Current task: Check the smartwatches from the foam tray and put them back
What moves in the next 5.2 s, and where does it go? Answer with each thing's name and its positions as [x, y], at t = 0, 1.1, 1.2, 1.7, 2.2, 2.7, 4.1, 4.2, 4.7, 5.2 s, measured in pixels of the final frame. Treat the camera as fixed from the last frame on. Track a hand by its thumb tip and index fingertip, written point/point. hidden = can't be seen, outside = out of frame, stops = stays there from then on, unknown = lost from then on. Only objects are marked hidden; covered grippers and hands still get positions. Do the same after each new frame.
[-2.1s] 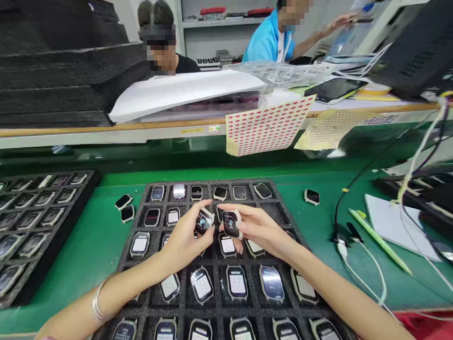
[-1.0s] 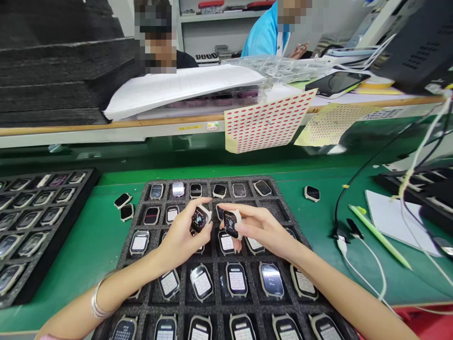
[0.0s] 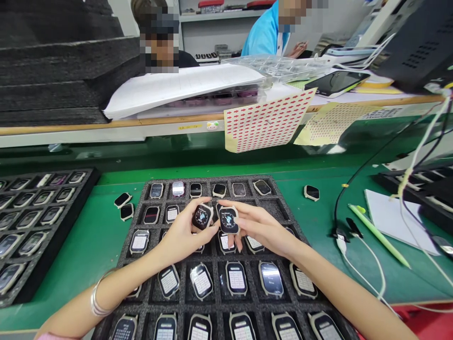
left hand: [215, 225]/[212, 200] [210, 217]/[210, 198] [212, 217]/[208, 199] [211, 222]/[212, 205] [209, 225]/[213, 208] [206, 222]/[210, 202] [212, 220]/[210, 197] [213, 222]/[211, 198] [209, 219]/[214, 199] [209, 217]/[212, 198]
right hand: [233, 220]/[217, 202] [233, 223]/[223, 193] [235, 220]/[223, 191] [235, 224]/[221, 201] [235, 226]/[220, 206] [235, 227]/[219, 207] [238, 220]/[221, 197] [236, 218]/[220, 200] [237, 213]/[223, 195] [231, 224]/[223, 195]

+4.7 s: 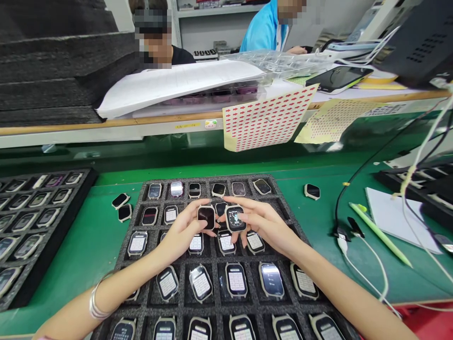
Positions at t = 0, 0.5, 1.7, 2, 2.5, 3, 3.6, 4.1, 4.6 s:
silver smartwatch body: [206, 217] [205, 217] [200, 228] [195, 223] [193, 220] [194, 222] [196, 227] stops
silver smartwatch body: [220, 209] [220, 209] [219, 212] [220, 199] [224, 202] [228, 217] [221, 221] stops
left hand: [208, 220]/[213, 200] [208, 218]/[211, 199] [209, 231]/[211, 211] [203, 226]/[200, 201] [204, 220]/[198, 199] [203, 222]/[202, 203] [205, 232]/[209, 212] stops
right hand: [237, 215]/[223, 196] [230, 226]/[222, 196] [217, 218]/[216, 204] [214, 199]/[215, 199] [228, 204]/[218, 181] [235, 215]/[216, 198] [226, 220]/[208, 201] [223, 218]/[209, 201] [222, 218]/[209, 201]

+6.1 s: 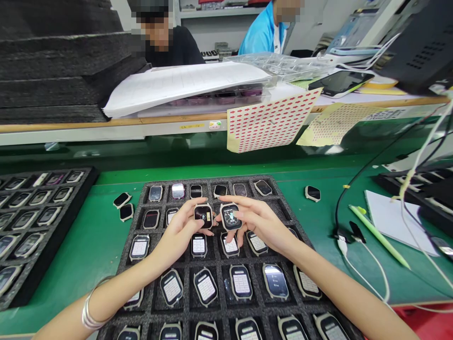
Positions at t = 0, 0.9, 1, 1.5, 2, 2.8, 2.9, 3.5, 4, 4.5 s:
silver smartwatch body: [203, 216] [195, 208] [191, 203] [144, 172] [135, 191] [185, 206] [184, 211] [187, 223] stops
silver smartwatch body: [231, 216] [225, 210] [224, 211] [225, 210] [225, 210] hidden hidden hidden hidden hidden
silver smartwatch body: [151, 219] [151, 219] [151, 219] [151, 219] [173, 211] [218, 194] [216, 197] [211, 206] [209, 209] [209, 211]
left hand: [203, 218]/[207, 199] [200, 210]/[198, 192] [196, 205]/[194, 188] [148, 170]/[149, 155] [143, 192]/[146, 169] [197, 206]/[194, 194] [197, 212]/[192, 199] [196, 226]/[198, 209] stops
right hand: [233, 213]/[219, 197] [222, 225]/[215, 198] [224, 222]/[216, 200] [171, 220]/[167, 217] unknown

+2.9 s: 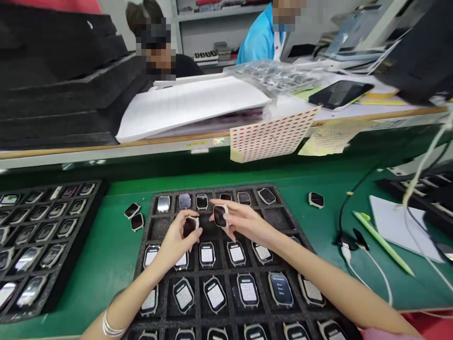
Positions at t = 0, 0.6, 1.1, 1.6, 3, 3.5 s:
silver smartwatch body: [190, 227] [194, 238] [194, 237] [192, 236] [189, 235] [194, 229]
silver smartwatch body: [221, 215] [217, 224] [215, 228] [215, 230] [216, 232] [219, 225]
left hand: [203, 227]/[198, 214] [202, 240]/[204, 224] [201, 242]/[204, 225] [199, 240]/[202, 224] [197, 237]/[198, 223] [192, 230]/[197, 213]
right hand: [224, 217]/[211, 201] [221, 222]/[205, 211] [219, 227]/[205, 216] [217, 230]/[205, 217] [217, 233]/[204, 217] [221, 225]/[210, 208]

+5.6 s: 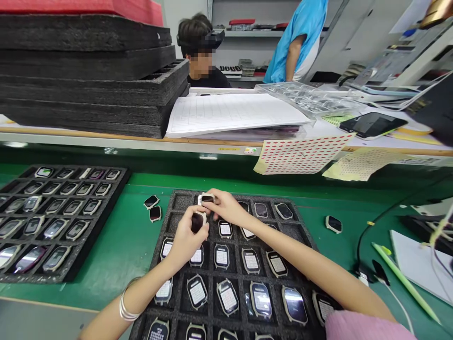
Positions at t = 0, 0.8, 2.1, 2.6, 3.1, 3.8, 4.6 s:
silver smartwatch body: [198, 222] [207, 230] hidden hidden [208, 230] [214, 229] [213, 230]
silver smartwatch body: [207, 200] [242, 225] [257, 247] [258, 248] [247, 235] [241, 230] [262, 233]
left hand: [208, 223]/[206, 210] [216, 233]/[215, 217] unknown
right hand: [202, 203]/[201, 201] [246, 222]/[228, 213] [262, 253]/[234, 229] [259, 255]/[234, 230] [251, 238]/[231, 221] [242, 232]/[229, 215] [263, 246]/[254, 220]

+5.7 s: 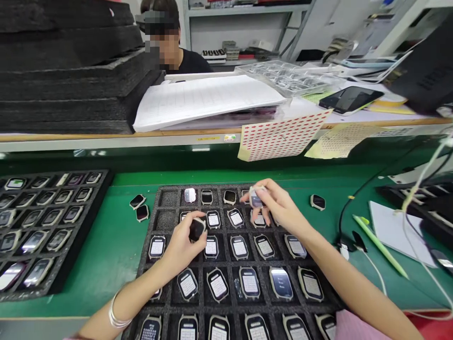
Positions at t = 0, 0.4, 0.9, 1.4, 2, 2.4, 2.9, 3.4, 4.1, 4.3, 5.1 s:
silver smartwatch body: [197, 229] [195, 228] [194, 230] [191, 228] [193, 229] [189, 224] [188, 223] [201, 223] [203, 226] [202, 226] [195, 224]
silver smartwatch body: [256, 196] [227, 215] [230, 222] [228, 223] [227, 224] [229, 220] [230, 220] [228, 223] [231, 226] [230, 227] [270, 196]
left hand: [202, 232]/[204, 216] [203, 232]/[204, 215] [202, 232]/[204, 219] [198, 231]/[201, 217] [200, 230]/[201, 216] [197, 228]/[199, 215] [196, 224]/[196, 212] [200, 229]/[204, 208] [202, 229]/[207, 214] [201, 228]/[207, 213] [206, 227]/[202, 211]
right hand: [254, 189]/[252, 192] [233, 216]/[220, 201] [236, 220]/[220, 208] [232, 224]/[219, 209] [229, 224]/[216, 211] [231, 220]/[219, 208] [232, 221]/[219, 207] [230, 222]/[220, 210] [230, 223]/[218, 211] [228, 226]/[218, 211] [265, 199]/[261, 191]

